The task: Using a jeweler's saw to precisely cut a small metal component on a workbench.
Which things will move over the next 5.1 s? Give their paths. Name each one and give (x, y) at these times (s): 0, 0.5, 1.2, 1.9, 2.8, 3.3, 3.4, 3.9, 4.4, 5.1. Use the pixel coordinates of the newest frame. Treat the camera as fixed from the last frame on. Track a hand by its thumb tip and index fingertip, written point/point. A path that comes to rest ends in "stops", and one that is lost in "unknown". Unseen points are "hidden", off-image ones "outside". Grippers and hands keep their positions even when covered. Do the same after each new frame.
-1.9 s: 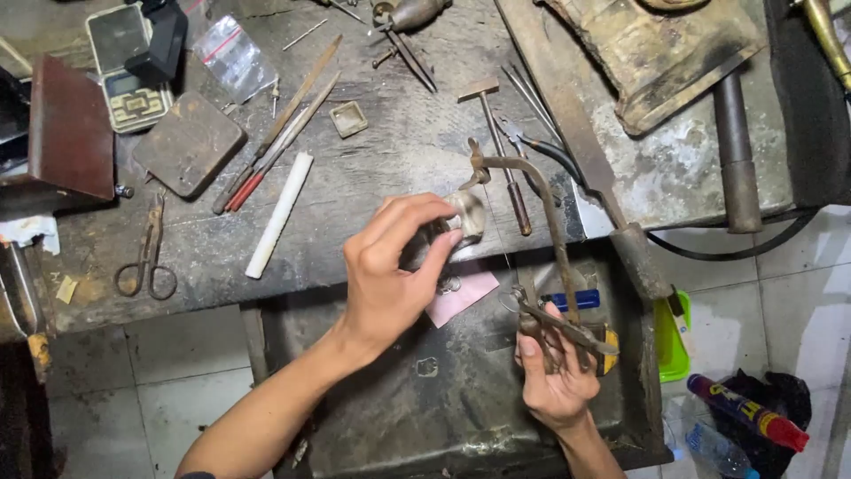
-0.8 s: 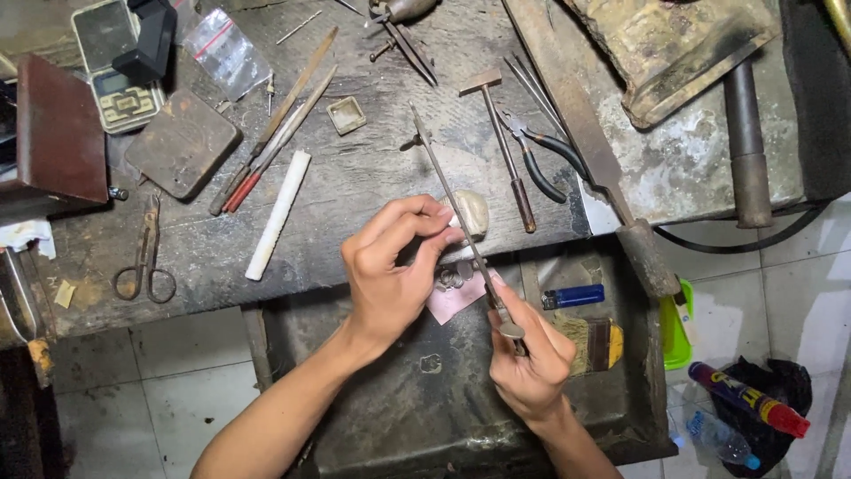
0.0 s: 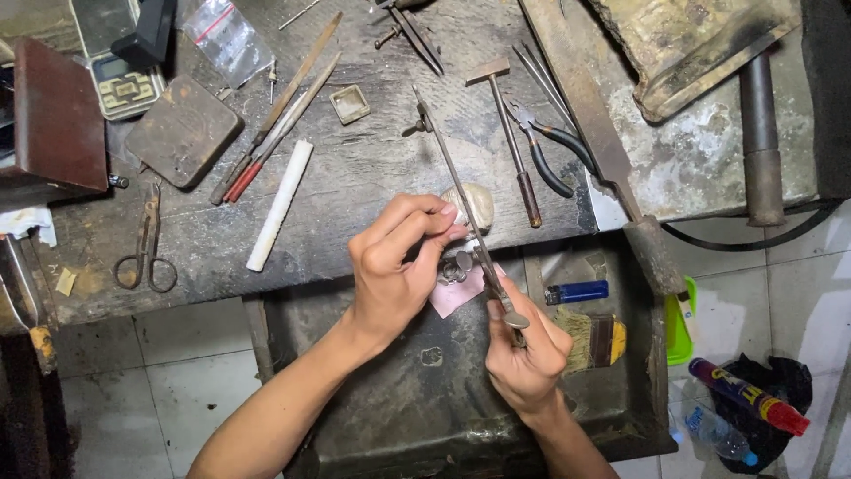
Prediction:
jeweler's saw: (475, 230) (483, 228) (497, 232) (493, 233) (513, 265) (502, 237) (499, 233) (515, 269) stops
right hand: (490, 304)/(500, 278) (495, 302)/(505, 277) (500, 300)/(507, 272) (498, 301)/(505, 274) (522, 341)/(525, 318) (507, 308)/(508, 282) (508, 310)/(507, 282) (529, 346)/(527, 312) stops

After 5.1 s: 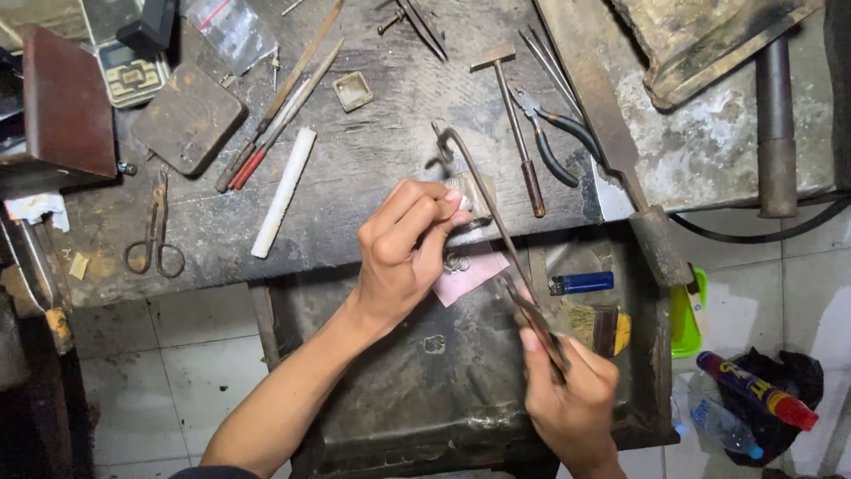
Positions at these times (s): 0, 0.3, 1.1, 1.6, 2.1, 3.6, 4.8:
jeweler's saw: (515, 257) (502, 233) (503, 237) (515, 265) (512, 251) (507, 238) (500, 234)
right hand: (525, 334)/(525, 307) (508, 306)/(513, 272) (514, 309)/(511, 298) (525, 334)/(526, 307) (520, 323)/(521, 301) (514, 317)/(512, 333) (516, 307)/(513, 291)

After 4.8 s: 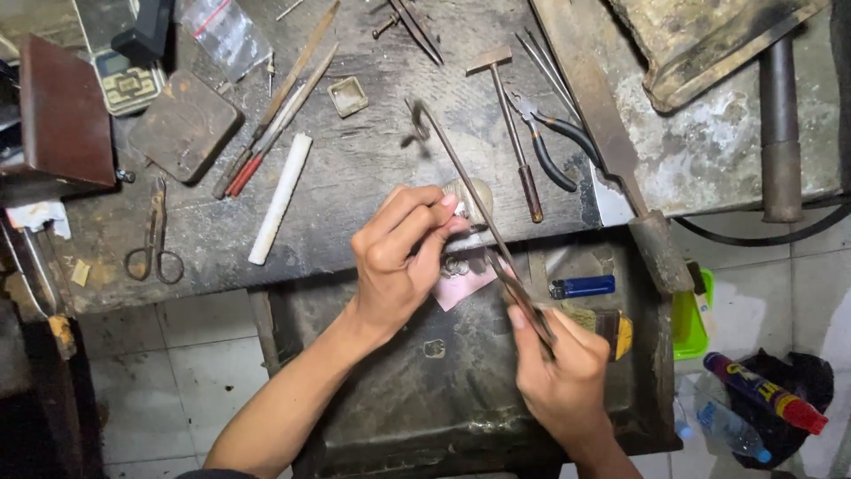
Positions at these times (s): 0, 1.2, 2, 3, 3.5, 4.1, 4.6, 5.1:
jeweler's saw: (497, 239) (512, 260) (516, 255) (513, 259) (500, 237) (510, 259) (511, 253) (517, 260)
right hand: (514, 314)/(511, 298) (524, 329)/(525, 299) (523, 335)/(527, 312) (519, 332)/(518, 300) (515, 320)/(512, 290) (528, 336)/(525, 317) (523, 332)/(523, 299) (532, 336)/(529, 300)

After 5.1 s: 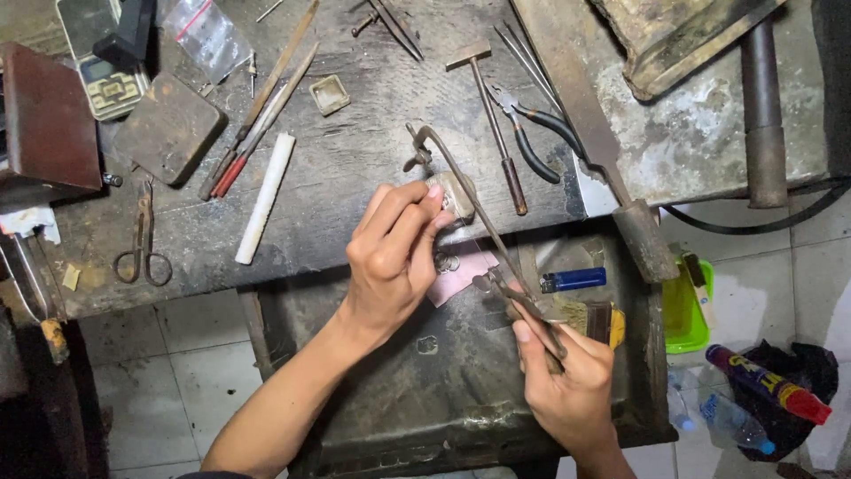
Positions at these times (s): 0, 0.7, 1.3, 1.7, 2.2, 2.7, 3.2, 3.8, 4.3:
jeweler's saw: (503, 253) (495, 243) (489, 231) (490, 234) (508, 255) (494, 235) (495, 237) (510, 260) (544, 243)
right hand: (519, 328)/(515, 292) (509, 320)/(513, 288) (510, 309)/(506, 287) (514, 308)/(512, 278) (534, 324)/(530, 290) (514, 297)/(512, 271) (520, 305)/(521, 274) (522, 318)/(525, 289) (556, 320)/(574, 289)

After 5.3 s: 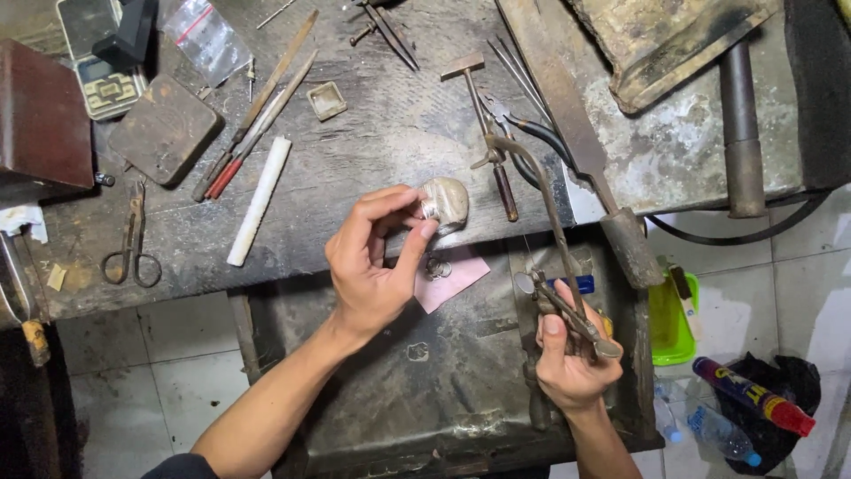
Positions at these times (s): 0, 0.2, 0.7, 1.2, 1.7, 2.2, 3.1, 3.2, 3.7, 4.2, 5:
jeweler's saw: (560, 242) (549, 246) (556, 245) (555, 244) (546, 245) (543, 251) (415, 317) (416, 314) (511, 268) (553, 256) (558, 237)
silver ring band: (429, 209) (431, 213) (427, 216) (416, 215) (375, 213) (372, 216) (372, 216) (372, 216) (372, 216) (429, 210) (428, 208)
white wax candle: (259, 201) (259, 201) (259, 201) (259, 201) (259, 201) (259, 201) (364, 303) (343, 280) (225, 190) stops
left hand: (432, 226)/(410, 199) (432, 226)/(409, 201) (433, 228)/(401, 200) (424, 224)/(410, 205) (402, 226)/(369, 220) (266, 214)/(230, 194) (349, 319)/(365, 299) (324, 301)/(342, 281) (378, 249)/(364, 201) (433, 218)/(423, 190) (436, 219)/(424, 195)
right hand: (552, 315)/(566, 286) (551, 315)/(565, 291) (550, 314)/(566, 286) (550, 314)/(566, 289) (549, 315)/(563, 292) (541, 317)/(559, 294) (462, 364)/(470, 337) (465, 364)/(474, 337) (487, 356)/(506, 329) (506, 358)/(536, 305) (502, 345)/(535, 298)

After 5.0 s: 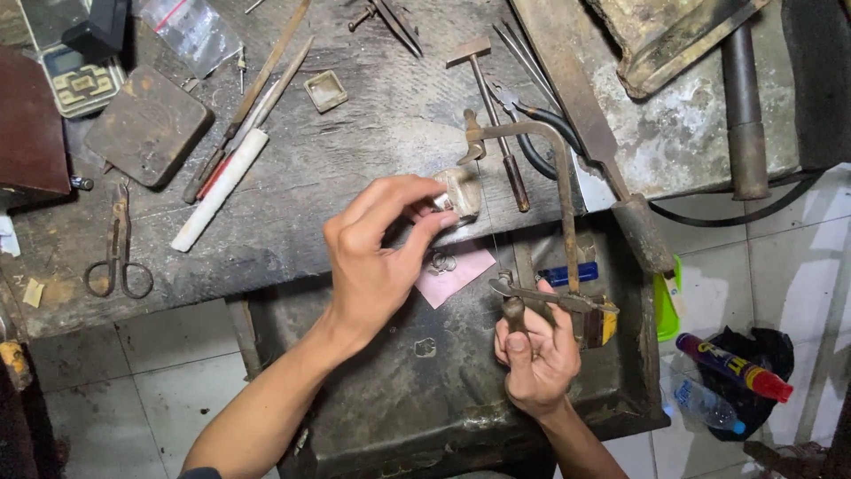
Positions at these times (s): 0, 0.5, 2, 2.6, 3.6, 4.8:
jeweler's saw: (568, 226) (560, 216) (487, 197) (481, 206) (485, 223) (495, 238)
left hand: (454, 213)/(441, 189) (456, 208)/(453, 193) (444, 204)/(445, 204) (445, 206)/(448, 198) stops
right hand: (516, 337)/(545, 288) (511, 339)/(556, 296) (494, 292)/(502, 271) (491, 293)/(492, 273) (502, 309)/(504, 282) (523, 314)/(516, 298)

